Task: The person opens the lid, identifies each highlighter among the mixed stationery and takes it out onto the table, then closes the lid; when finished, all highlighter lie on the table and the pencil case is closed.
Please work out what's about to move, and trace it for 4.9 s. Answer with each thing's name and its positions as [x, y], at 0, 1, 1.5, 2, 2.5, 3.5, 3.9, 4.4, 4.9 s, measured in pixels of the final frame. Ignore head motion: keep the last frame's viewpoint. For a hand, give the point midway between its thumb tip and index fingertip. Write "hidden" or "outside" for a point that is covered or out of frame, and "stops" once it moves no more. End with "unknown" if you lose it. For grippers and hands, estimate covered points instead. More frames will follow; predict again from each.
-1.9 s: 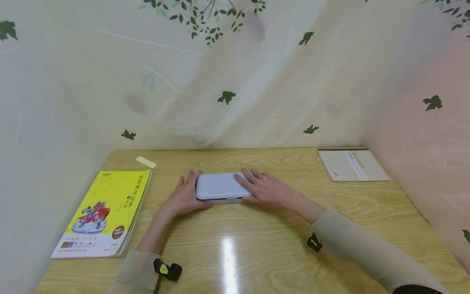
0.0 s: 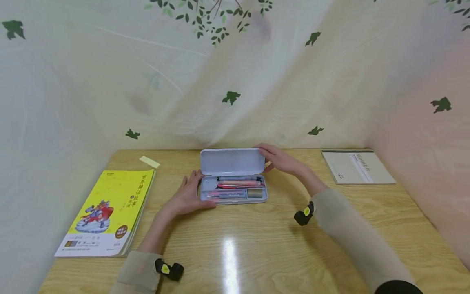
peach-orange highlighter: [240, 183] [240, 183] [240, 183] [240, 183] [240, 183] [240, 183] [246, 180] [275, 170] [288, 168]
right hand: [255, 151] [256, 148] [269, 147] [257, 168] [248, 180] [250, 185] [255, 181] [282, 171] [296, 168]

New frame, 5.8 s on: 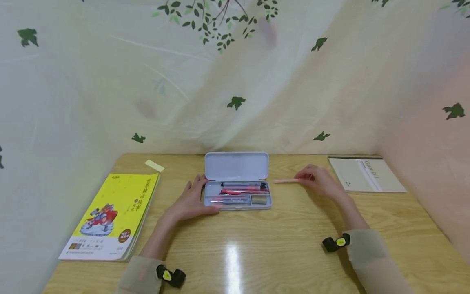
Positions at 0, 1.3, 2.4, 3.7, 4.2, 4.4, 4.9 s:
right hand: [298, 180] [299, 180] [297, 172] [248, 188] stops

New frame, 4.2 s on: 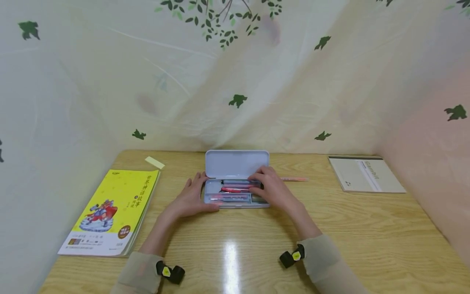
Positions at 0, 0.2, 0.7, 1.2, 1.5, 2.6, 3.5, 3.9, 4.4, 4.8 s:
blue highlighter: [240, 185] [240, 185] [240, 185] [240, 185] [240, 185] [242, 183] [248, 181] [278, 181] [292, 183] [291, 186]
right hand: [249, 186] [249, 186] [249, 186] [250, 185] [251, 185] [251, 184] [258, 183] [287, 182] [302, 184] [300, 186]

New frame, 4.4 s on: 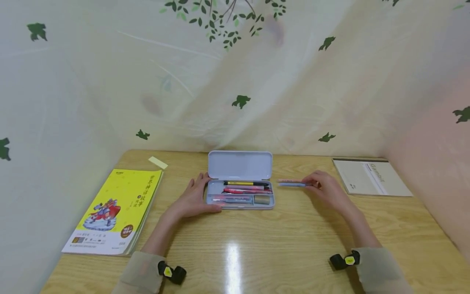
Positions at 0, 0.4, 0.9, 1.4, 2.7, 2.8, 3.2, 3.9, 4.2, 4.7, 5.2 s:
right hand: [305, 186] [303, 188] [303, 189] [303, 190] [294, 182] [286, 181] [254, 184] [251, 188] stops

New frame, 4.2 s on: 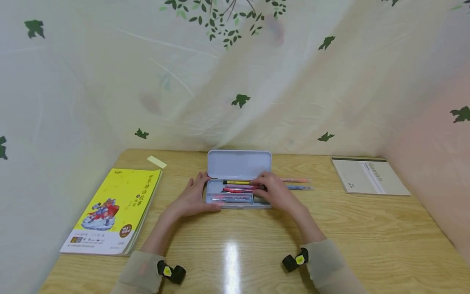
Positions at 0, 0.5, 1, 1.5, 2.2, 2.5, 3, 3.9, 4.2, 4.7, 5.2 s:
pink-purple highlighter: [244, 187] [244, 186] [244, 187] [246, 186] [285, 188] [296, 192] stops
right hand: [251, 188] [252, 189] [252, 188] [256, 187] [295, 188] [305, 192] stops

